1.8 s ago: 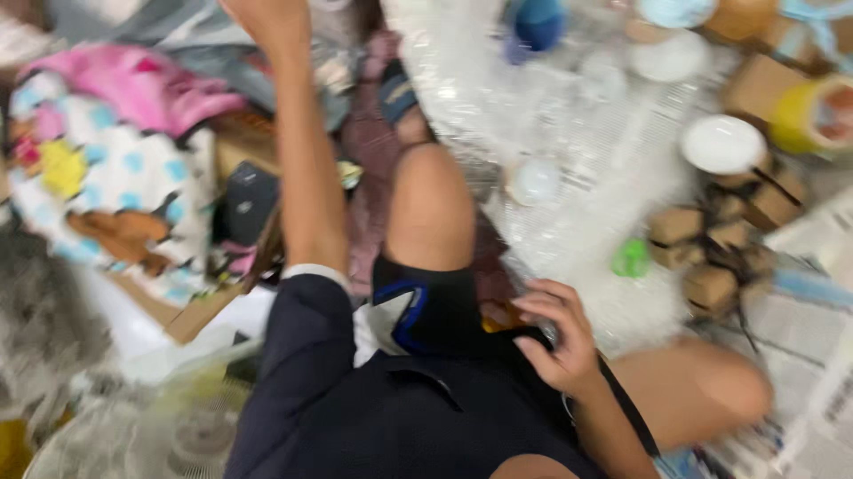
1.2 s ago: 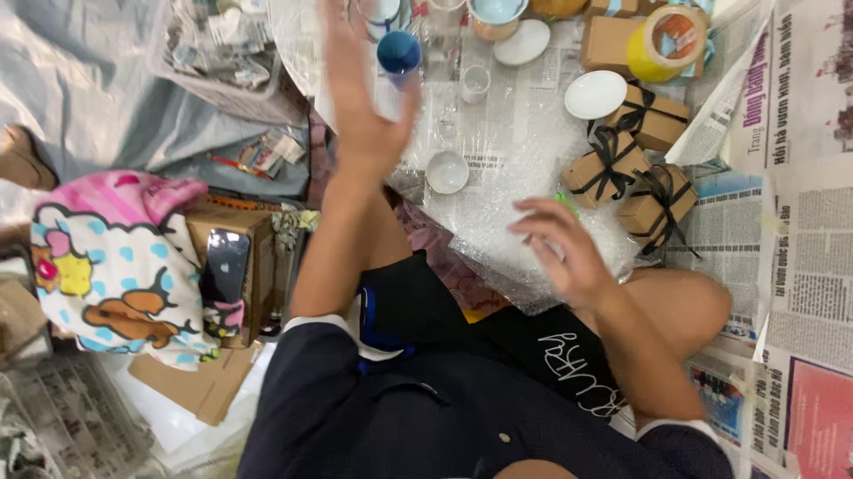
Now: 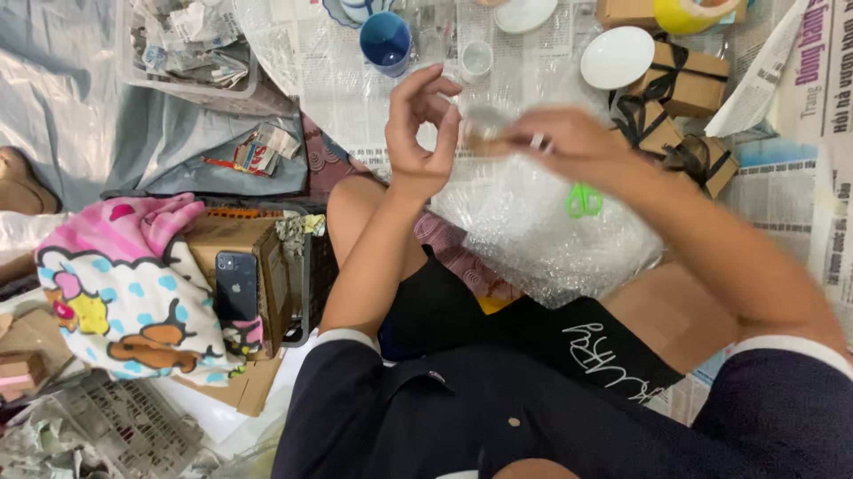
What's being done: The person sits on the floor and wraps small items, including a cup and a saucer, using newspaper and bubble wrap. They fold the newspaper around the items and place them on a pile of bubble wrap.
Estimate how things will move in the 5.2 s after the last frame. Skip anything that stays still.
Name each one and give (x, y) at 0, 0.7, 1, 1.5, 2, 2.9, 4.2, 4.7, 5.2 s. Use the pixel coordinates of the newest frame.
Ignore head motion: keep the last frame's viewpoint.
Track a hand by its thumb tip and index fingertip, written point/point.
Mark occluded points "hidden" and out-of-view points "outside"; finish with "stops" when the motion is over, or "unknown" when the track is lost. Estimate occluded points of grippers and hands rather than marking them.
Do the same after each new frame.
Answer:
small ceramic cup with white inside: (485, 130) outside stops
newspaper sheet with blue headline: hidden hidden outside outside outside (546, 233) (555, 270) (615, 279) (483, 228)
small clear stemmed glass: hidden hidden hidden hidden hidden hidden hidden (458, 258) (326, 22)
left hand: (454, 113)/(437, 72) (476, 117)/(473, 72) (483, 118)/(485, 71) (479, 107)/(482, 68) (480, 103)/(482, 58) (513, 223)/(522, 188) (518, 279)/(517, 242) (493, 247)/(485, 221) (365, 7)/(333, 3)
right hand: (511, 150)/(504, 138) outside outside outside unknown

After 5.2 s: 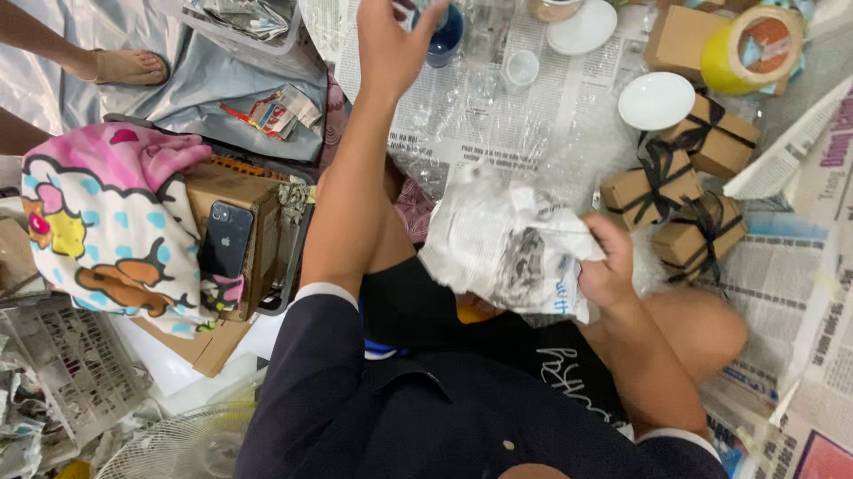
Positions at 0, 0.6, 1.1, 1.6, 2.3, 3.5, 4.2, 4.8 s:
newspaper sheet with blue headline: (509, 246) (493, 260) (547, 262) (535, 286) (549, 269) (545, 286) (722, 249) (775, 357)
small clear stemmed glass: (405, 12) (443, 20) (441, 35) (441, 35) (441, 35) (428, 31) (621, 133) (738, 275)
left hand: (447, 5)/outside (454, 33)/outside (537, 229)/(576, 140) (523, 236)/(547, 227) (475, 215)/(486, 219) (435, 39)/(415, 4) (572, 197)/(560, 44) (671, 277)/(656, 216)
right hand: (577, 246)/(569, 238) (554, 256)/(542, 243) (589, 245)/(579, 238) (586, 277)/(589, 249) (570, 279)/(585, 241) (578, 314)/(575, 279) outside outside

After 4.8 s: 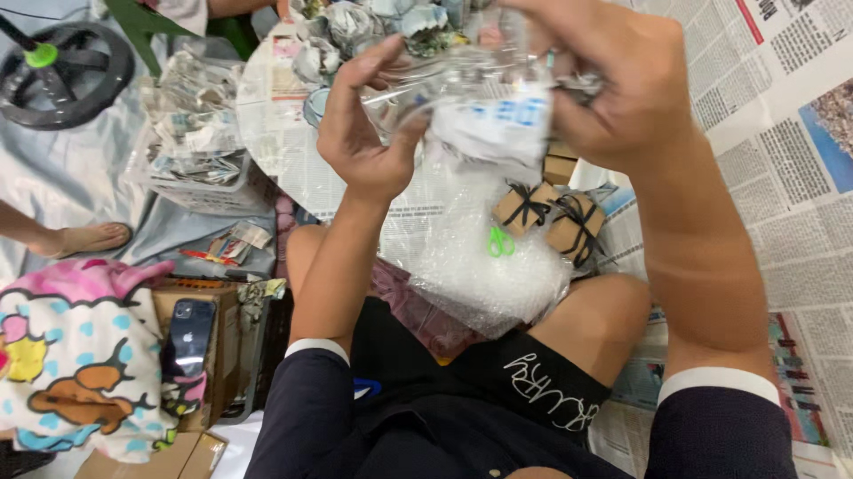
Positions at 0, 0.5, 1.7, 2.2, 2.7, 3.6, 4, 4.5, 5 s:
newspaper sheet with blue headline: (493, 126) (497, 256) (411, 302) (403, 274) (443, 251) (456, 235) (464, 229) (455, 251) (516, 243)
small clear stemmed glass: (446, 87) (515, 168) hidden hidden hidden hidden hidden hidden hidden
left hand: (433, 106)/(381, 51) (496, 176)/(498, 80) unknown
right hand: (529, 87)/(544, 25) (557, 201)/(581, 157) (434, 282)/(428, 276) (433, 273)/(427, 266) (489, 223)/(486, 215) (498, 252)/(493, 248) (498, 250)/(497, 241) (520, 246)/(500, 243) (557, 235)/(553, 228)

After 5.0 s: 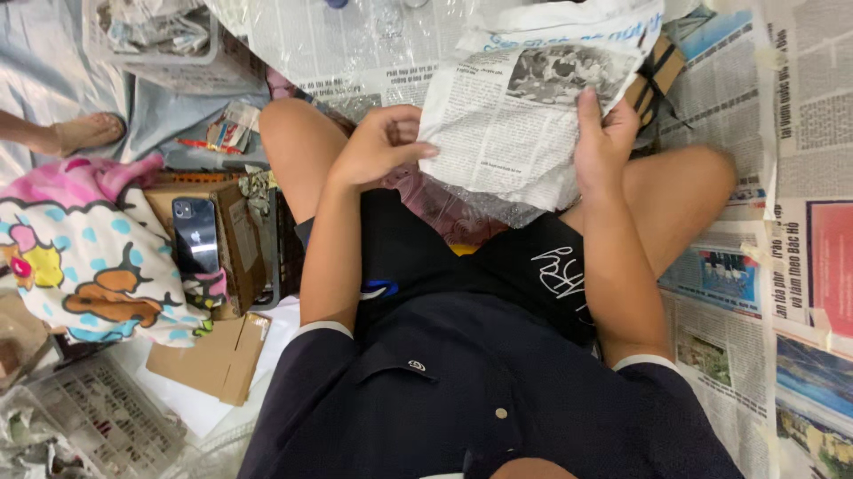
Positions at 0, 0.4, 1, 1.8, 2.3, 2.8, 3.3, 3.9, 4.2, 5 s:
newspaper sheet with blue headline: (530, 109) (493, 102) (501, 88) (462, 131) (447, 164) (465, 110) (459, 108) (483, 93) (478, 137) (476, 117)
left hand: (433, 152)/(439, 126) (429, 121)/(432, 103) (414, 111)/(421, 104) (416, 144)/(408, 140) (418, 128)/(432, 101) (419, 98)/(419, 101) (409, 94)/(418, 100) (456, 120)/(454, 118) (447, 127)/(453, 117) (413, 110)/(416, 72)
right hand: (584, 93)/(579, 84) (542, 115)/(541, 104) (547, 112)/(555, 90) (553, 111)/(537, 118) (485, 150)/(487, 140) (499, 130)/(496, 115) (497, 128)/(497, 115) (507, 114)/(510, 100) (519, 115)/(521, 100) (509, 113)/(515, 91)

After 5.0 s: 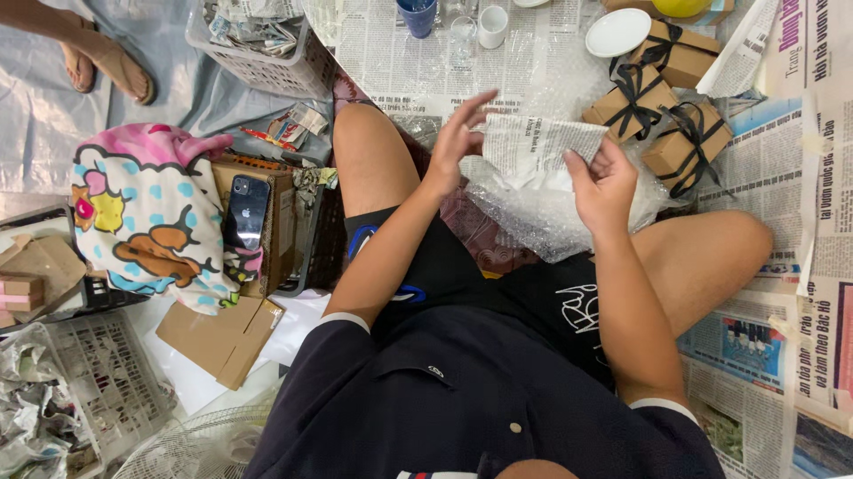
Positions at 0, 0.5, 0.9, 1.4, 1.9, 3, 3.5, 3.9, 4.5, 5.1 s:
left hand: (483, 135)/(493, 102) (501, 140)/(474, 149) (509, 160)/(514, 147) (507, 153)/(494, 152) (482, 158)/(510, 160) (515, 171)/(517, 163) (521, 164)/(520, 154) (512, 164)/(524, 154) (504, 169)/(524, 161) (522, 168)/(527, 150)
right hand: (568, 154)/(577, 136) (574, 153)/(580, 139) (539, 172)/(557, 139) (556, 162)/(559, 151) (576, 170)/(559, 157) (557, 156)/(554, 146) (545, 172)/(552, 146) (544, 172)/(545, 154) (539, 173)/(538, 158) (550, 166)/(548, 154)

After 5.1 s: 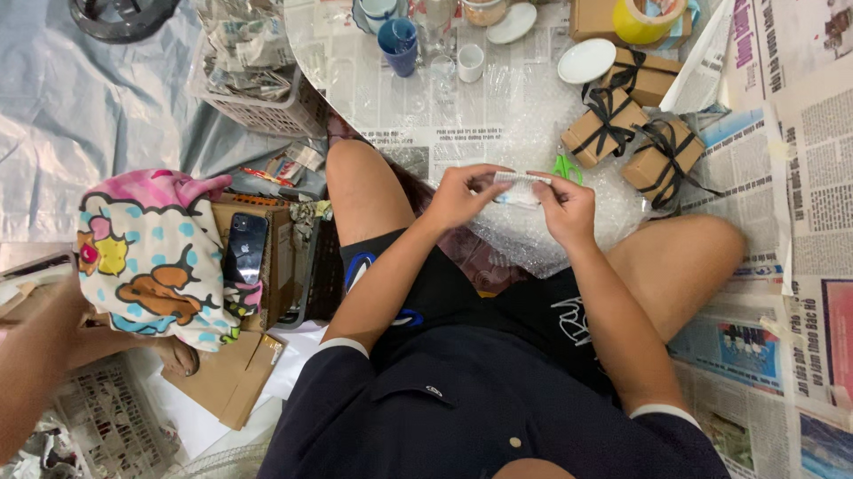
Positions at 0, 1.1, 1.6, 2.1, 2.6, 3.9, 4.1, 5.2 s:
newspaper sheet with blue headline: (517, 189) (515, 183) (515, 187) (515, 193) (494, 213) (495, 181) (493, 183) (147, 104)
left hand: (505, 188)/(509, 171) (505, 185)/(509, 172) (506, 188)/(509, 177) (501, 199)/(508, 184) (474, 210)/(483, 199) (486, 188)/(492, 174) (487, 189)/(491, 175) (173, 97)/(137, 112)
right hand: (533, 186)/(530, 174) (526, 196)/(525, 178) (529, 191)/(528, 179) (529, 196)/(527, 184) (508, 216)/(504, 207) (498, 193)/(500, 172) (500, 190)/(500, 175) (411, 205)/(398, 174)

